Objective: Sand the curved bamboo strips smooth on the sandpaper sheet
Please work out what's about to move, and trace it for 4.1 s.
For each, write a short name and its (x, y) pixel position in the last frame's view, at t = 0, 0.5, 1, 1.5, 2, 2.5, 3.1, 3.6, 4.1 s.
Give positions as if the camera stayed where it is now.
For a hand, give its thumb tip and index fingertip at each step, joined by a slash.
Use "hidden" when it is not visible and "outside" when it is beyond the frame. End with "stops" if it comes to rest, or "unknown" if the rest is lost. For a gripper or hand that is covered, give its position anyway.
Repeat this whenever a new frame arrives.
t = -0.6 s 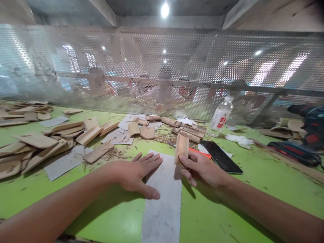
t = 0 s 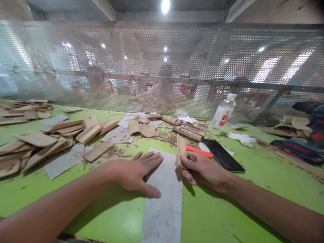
curved bamboo strip: (182, 152) (170, 169) (167, 162) (175, 157) (172, 167) (176, 153) (169, 163) (183, 150) (184, 149)
pale gray sandpaper sheet: (165, 191) (165, 191) (165, 191) (165, 191) (160, 191) (158, 191) (158, 191) (161, 187) (164, 187)
left hand: (164, 201)/(162, 157) (163, 202)/(164, 162) (162, 202)/(164, 162) (162, 201)/(161, 158) (163, 222)/(177, 169) (162, 221)/(173, 165) (160, 221)/(169, 165) (168, 202)/(165, 155) (166, 200)/(162, 153)
right hand: (179, 156)/(183, 166) (171, 176)/(173, 176) (172, 175)/(176, 178) (173, 166)/(179, 170) (173, 182)/(175, 181) (176, 165)/(180, 169) (175, 170)/(179, 176) (182, 155)/(185, 168) (182, 155)/(186, 166)

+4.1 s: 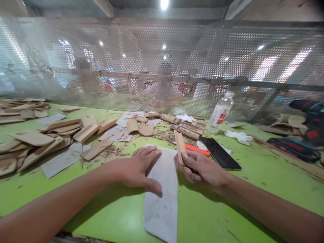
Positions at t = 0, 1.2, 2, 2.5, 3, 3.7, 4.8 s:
curved bamboo strip: (181, 148) (162, 165) (167, 155) (169, 150) (169, 153) (165, 165) (166, 170)
pale gray sandpaper sheet: (161, 185) (163, 188) (163, 185) (163, 186) (162, 170) (161, 170) hidden
right hand: (179, 153)/(183, 164) (165, 169)/(170, 175) (167, 160)/(176, 168) (169, 159)/(175, 166) (171, 159)/(175, 165) (167, 172)/(172, 179) (168, 178)/(181, 186)

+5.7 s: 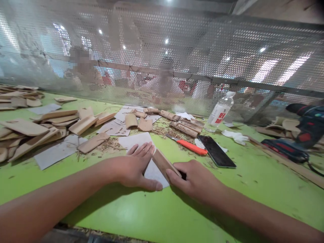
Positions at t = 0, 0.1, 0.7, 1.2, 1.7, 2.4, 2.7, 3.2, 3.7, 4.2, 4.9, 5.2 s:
curved bamboo strip: (165, 166) (169, 163) (174, 153) (168, 159) (167, 165) (168, 162) (167, 163) (172, 149) (170, 148) (176, 153) (175, 153) (184, 143)
left hand: (163, 190)/(154, 149) (163, 191)/(153, 148) (162, 190)/(152, 146) (165, 177)/(161, 153) (164, 177)/(156, 149) (165, 178)/(157, 150) (165, 178)/(157, 150) (165, 178)/(157, 150) (164, 179)/(156, 150) (168, 148)/(170, 144) (169, 150)/(170, 152) (178, 143)/(175, 144)
right hand: (167, 172)/(180, 182) (168, 170)/(181, 181) (171, 162)/(184, 174) (170, 163)/(182, 175) (168, 169)/(181, 183) (169, 168)/(181, 181) (169, 168)/(179, 182) (175, 154)/(180, 169) (176, 152)/(180, 169) (179, 146)/(186, 171) (193, 139)/(191, 175) (179, 149)/(175, 144)

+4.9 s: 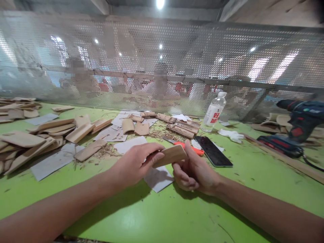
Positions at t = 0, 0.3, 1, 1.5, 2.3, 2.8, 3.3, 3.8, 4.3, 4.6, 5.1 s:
curved bamboo strip: (170, 156) (177, 146) (174, 171) (171, 176) (169, 171) (168, 167) (168, 160) (175, 162) (172, 165) (163, 177) (165, 175)
pale gray sandpaper sheet: (144, 161) (144, 161) (148, 165) (147, 166) (147, 168) (147, 171) (146, 172) stops
left hand: (163, 154)/(165, 156) (172, 145)/(169, 147) (154, 203)/(160, 154) (156, 200)/(160, 158) (153, 208)/(165, 163) (151, 211)/(164, 163) (149, 213)/(159, 158) (150, 210)/(158, 157) (149, 211)/(157, 156) (149, 212)/(158, 159) (146, 216)/(157, 158)
right hand: (186, 141)/(186, 177) (173, 152)/(170, 147) (169, 176)/(179, 178) (167, 185)/(179, 188) (165, 184)/(176, 187) (162, 179)/(170, 181) (162, 168)/(175, 174) (166, 150)/(173, 167) (163, 155)/(163, 168) (160, 176)/(160, 178) (162, 173)/(158, 170)

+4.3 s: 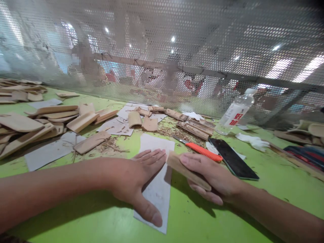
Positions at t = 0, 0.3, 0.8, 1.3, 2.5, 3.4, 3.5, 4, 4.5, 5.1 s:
curved bamboo strip: (188, 171) (176, 185) (178, 181) (179, 188) (197, 165) (194, 190) (194, 189) (181, 175) (182, 173) (183, 168)
left hand: (158, 229)/(167, 157) (158, 229)/(168, 160) (154, 234)/(166, 159) (151, 236)/(164, 158) (153, 237)/(163, 156) (153, 231)/(163, 157) (153, 230)/(163, 157) (151, 233)/(165, 159) (149, 234)/(162, 157) (146, 234)/(160, 156)
right hand: (179, 157)/(176, 173) (173, 184)/(171, 185) (175, 180)/(168, 173) (178, 187)/(169, 181) (184, 149)/(205, 181) (198, 185)/(191, 196) (197, 185)/(190, 195) (184, 174)/(176, 177) (176, 184)/(195, 195) (177, 195)/(197, 207)

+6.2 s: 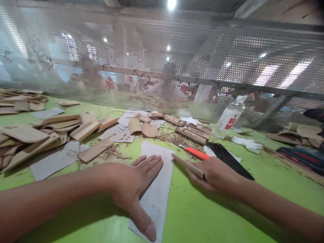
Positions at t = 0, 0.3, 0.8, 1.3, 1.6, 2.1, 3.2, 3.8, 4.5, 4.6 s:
curved bamboo strip: (188, 166) (186, 166) (187, 162) (187, 163) (184, 167) (181, 173) (188, 159) (188, 162) stops
pale gray sandpaper sheet: (152, 188) (152, 188) (152, 188) (152, 188) (152, 188) (152, 188) (157, 183) (153, 185) stops
left hand: (148, 242)/(162, 162) outside/(160, 162) outside/(161, 162) outside/(161, 162) outside/(161, 163) (151, 238)/(161, 163) (152, 155)/(146, 148) (148, 151)/(139, 142) (145, 151)/(138, 142) (145, 152)/(139, 142)
right hand: (186, 182)/(199, 191) (187, 162)/(202, 178) (188, 155)/(204, 174) (189, 154)/(200, 174) (186, 157)/(187, 172) (177, 178)/(192, 203) (185, 156)/(182, 165) (183, 161)/(180, 167) (183, 162)/(180, 171) (183, 162)/(182, 172)

